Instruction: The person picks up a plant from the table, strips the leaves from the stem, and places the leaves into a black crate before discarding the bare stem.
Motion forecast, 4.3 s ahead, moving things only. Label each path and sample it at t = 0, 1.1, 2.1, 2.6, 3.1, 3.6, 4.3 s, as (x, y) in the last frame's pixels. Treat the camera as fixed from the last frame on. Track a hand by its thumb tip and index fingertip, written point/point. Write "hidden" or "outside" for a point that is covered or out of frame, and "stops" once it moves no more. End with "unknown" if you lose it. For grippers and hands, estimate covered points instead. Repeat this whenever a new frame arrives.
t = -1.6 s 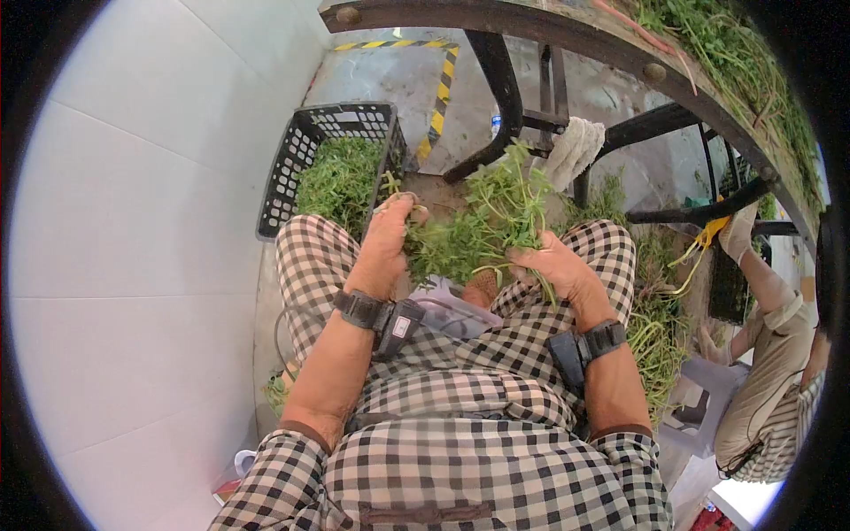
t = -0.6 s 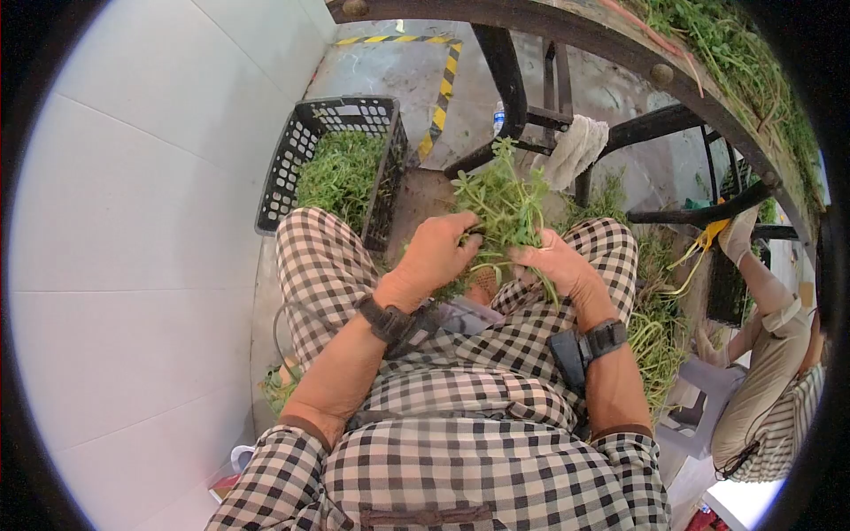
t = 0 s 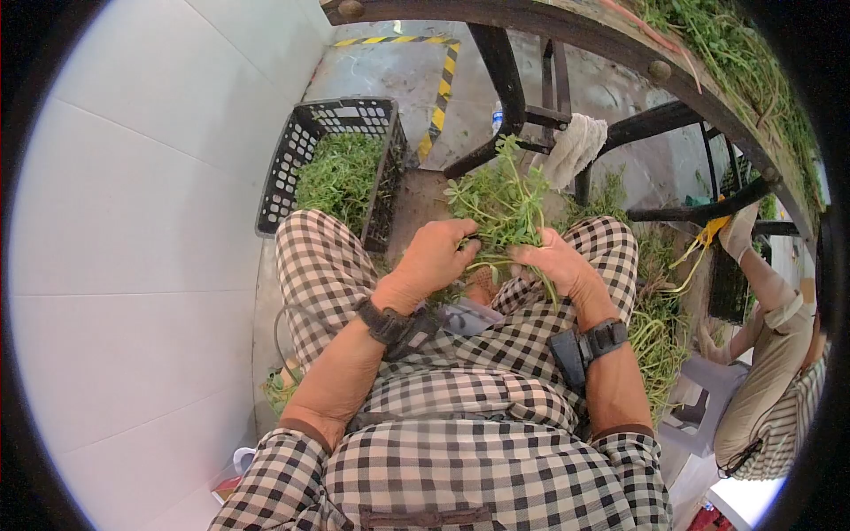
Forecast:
bunch of leafy green stems: (505, 208) (549, 200) (547, 195) (536, 193) (548, 186) (547, 191) (598, 198)
handful of green leaves: (446, 289) (451, 278) (465, 304) (476, 287) (450, 274) (472, 297) (480, 310)
left hand: (476, 245)/(476, 230) (460, 225)/(465, 229) (492, 252)/(492, 254) (481, 235)/(475, 226) (456, 229)/(452, 224) (500, 252)/(503, 250) (499, 263)/(507, 268)
right hand: (513, 255)/(504, 250) (535, 222)/(538, 221) (523, 225)/(529, 230) (511, 237)/(513, 227) (523, 229)/(528, 217) (519, 226)/(522, 225) (569, 197)/(565, 198)

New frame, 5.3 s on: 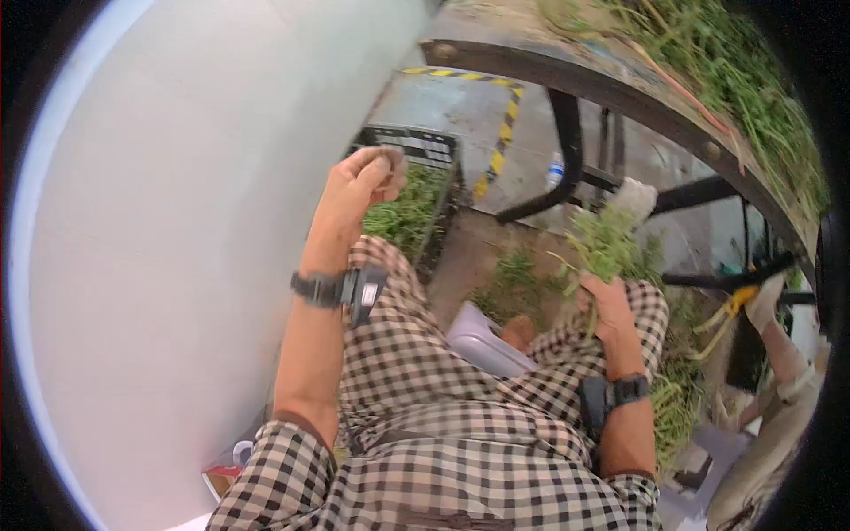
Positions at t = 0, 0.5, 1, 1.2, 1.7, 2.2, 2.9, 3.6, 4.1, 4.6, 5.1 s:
bunch of leafy green stems: (604, 248) (586, 253) (573, 258) (573, 257) (592, 251) (607, 252) (604, 251) (581, 245) (558, 261) (578, 256) (583, 254)
left hand: (382, 160)/(395, 156) (568, 289)/(563, 257) (531, 270)/(540, 262) (543, 279)/(552, 263) (535, 279)/(541, 271) (654, 299)/(662, 283) (569, 287)/(568, 273) (643, 383)/(657, 368) (554, 279)/(558, 271) (531, 267)/(538, 260) (487, 235)/(491, 221)
right hand: (583, 271)/(587, 272) (573, 291)/(566, 283) (566, 294)/(558, 291) (567, 293)/(559, 285) (574, 283)/(569, 281) (565, 277)/(562, 286) (582, 286)/(577, 280) (575, 290)/(573, 277) (564, 305)/(555, 298) (570, 294)/(566, 289) (575, 291)/(580, 292)

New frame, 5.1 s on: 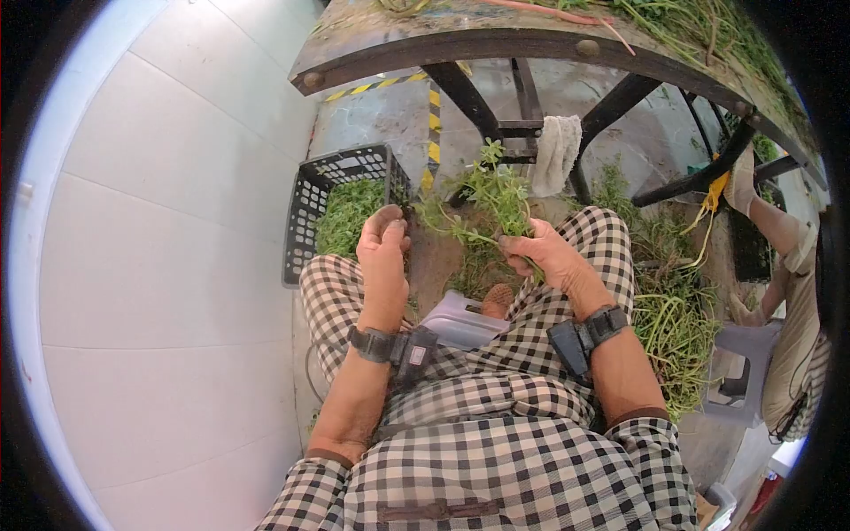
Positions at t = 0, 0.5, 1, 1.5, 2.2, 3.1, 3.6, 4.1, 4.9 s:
bunch of leafy green stems: (497, 203) (494, 208) (500, 202) (479, 225) (479, 224) (478, 212) (479, 243) (481, 258) (513, 206)
left hand: (400, 220)/(401, 207) (463, 255)/(469, 246) (408, 219)/(413, 217) (475, 254)/(477, 237) (462, 253)/(462, 247) (439, 226)/(441, 225) (476, 242)/(480, 232) (467, 248)/(467, 244) (411, 209)/(417, 206)
right hand: (502, 240)/(510, 240) (502, 243)/(508, 245) (508, 244)/(519, 247) (504, 264)/(509, 271) (500, 258)/(505, 259) (497, 252)/(498, 247) (491, 273)/(487, 257) (492, 275)/(486, 256) (538, 200)/(543, 211)

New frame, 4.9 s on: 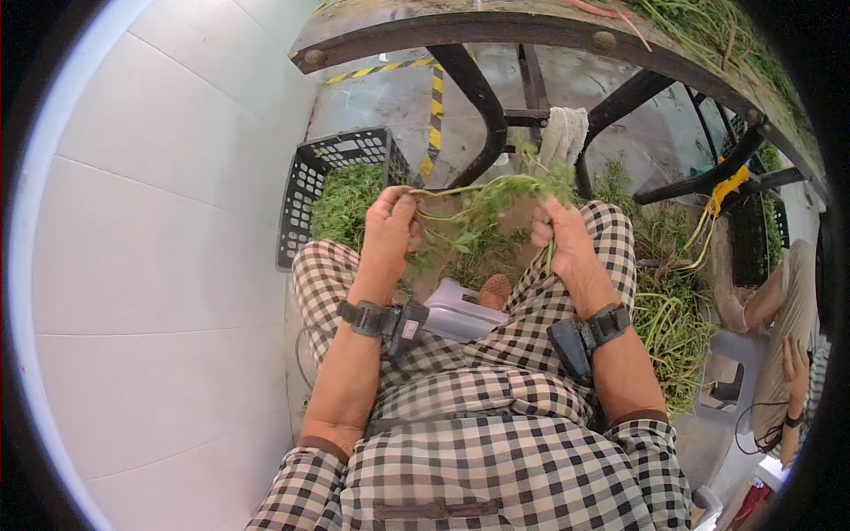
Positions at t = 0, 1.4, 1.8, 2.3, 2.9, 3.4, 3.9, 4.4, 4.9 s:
bunch of leafy green stems: (518, 196) (513, 184) (502, 185) (537, 172) (516, 180) (511, 186) (529, 177) (509, 188) (503, 187)
handful of green leaves: hidden (477, 283) (468, 277) (452, 267) (466, 280) (465, 283) (461, 286) (470, 299) (479, 271)
left hand: (411, 195)/(418, 191) (483, 251)/(481, 246) (463, 242)/(469, 243) (432, 230)/(441, 226) (467, 243)/(474, 247) (467, 241)/(477, 246) (466, 244)/(475, 246) (481, 253)/(488, 251) (464, 231)/(469, 232)
right hand: (544, 192)/(548, 203) (505, 213)/(508, 204) (498, 225)/(503, 213) (524, 204)/(526, 204) (512, 209)/(515, 210) (508, 216)/(511, 217) (523, 206)/(523, 202) (509, 219)/(508, 216) (496, 230)/(496, 216)

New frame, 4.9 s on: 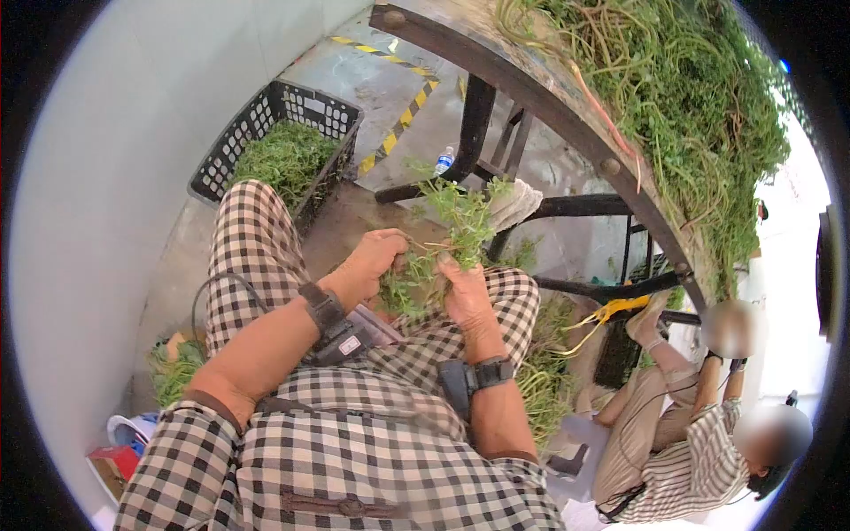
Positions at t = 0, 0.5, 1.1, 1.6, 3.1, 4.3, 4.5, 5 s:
bunch of leafy green stems: (464, 226) (604, 286) (620, 394) (530, 261) (420, 273) (472, 233) (508, 247) (424, 250)
handful of green leaves: (405, 285) (384, 256) (401, 261) (378, 268) hidden (365, 280) (373, 282) (380, 286)
left hand: (408, 245)/(412, 248) (372, 256)/(379, 238) (398, 222)/(410, 227) (391, 217)/(399, 213) (420, 268)/(425, 253) (385, 245)/(386, 245) (392, 254)/(393, 254) (403, 251)/(404, 252)
right hand: (440, 258)/(443, 246) (587, 327)/(589, 317) (611, 419)/(606, 416) (526, 302)/(527, 297) (428, 287)/(420, 259) (481, 250)/(477, 250) (467, 248)/(465, 248) (420, 274)/(415, 269)

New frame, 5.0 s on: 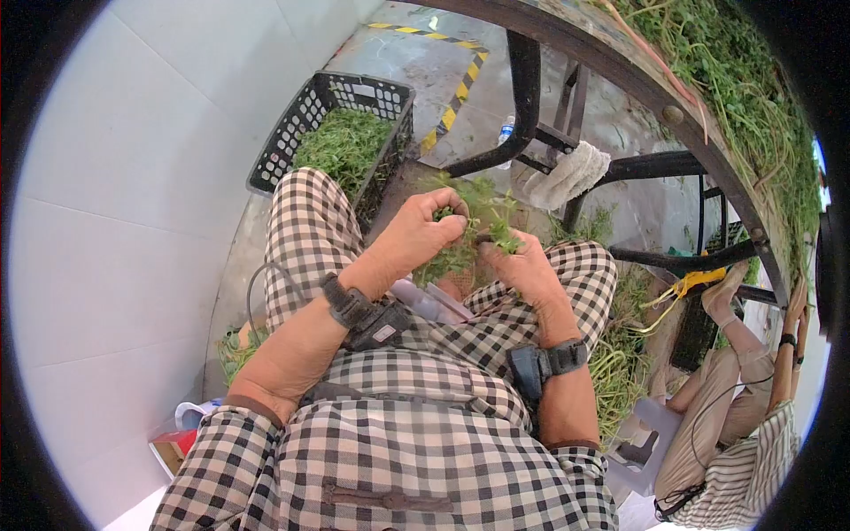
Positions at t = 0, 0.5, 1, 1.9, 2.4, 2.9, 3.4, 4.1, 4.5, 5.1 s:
bunch of leafy green stems: (489, 220) (488, 224) (519, 205) (541, 205) (531, 204) (534, 204) (522, 204) (517, 208) (486, 212) (477, 251)
handful of green leaves: (442, 262) (448, 266) (446, 268) (449, 246) (448, 250) (441, 243) (444, 245) (414, 228) (407, 217) (379, 212)
left hand: (465, 222)/(466, 223) (472, 228)/(473, 227) (472, 239)/(470, 236) (460, 223)/(461, 210) (450, 213)/(454, 212) (451, 216)/(452, 209) (452, 209)/(457, 207) (389, 158)/(394, 173) (407, 159)/(413, 161) (453, 230)/(464, 219)
right hand: (486, 248)/(482, 242) (482, 254)/(477, 249) (507, 242)/(502, 228) (521, 235)/(517, 225) (512, 240)/(509, 229) (520, 241)/(516, 232) (505, 246)/(501, 237) (500, 255)/(490, 245) (490, 263)/(482, 239) (499, 262)/(484, 241)

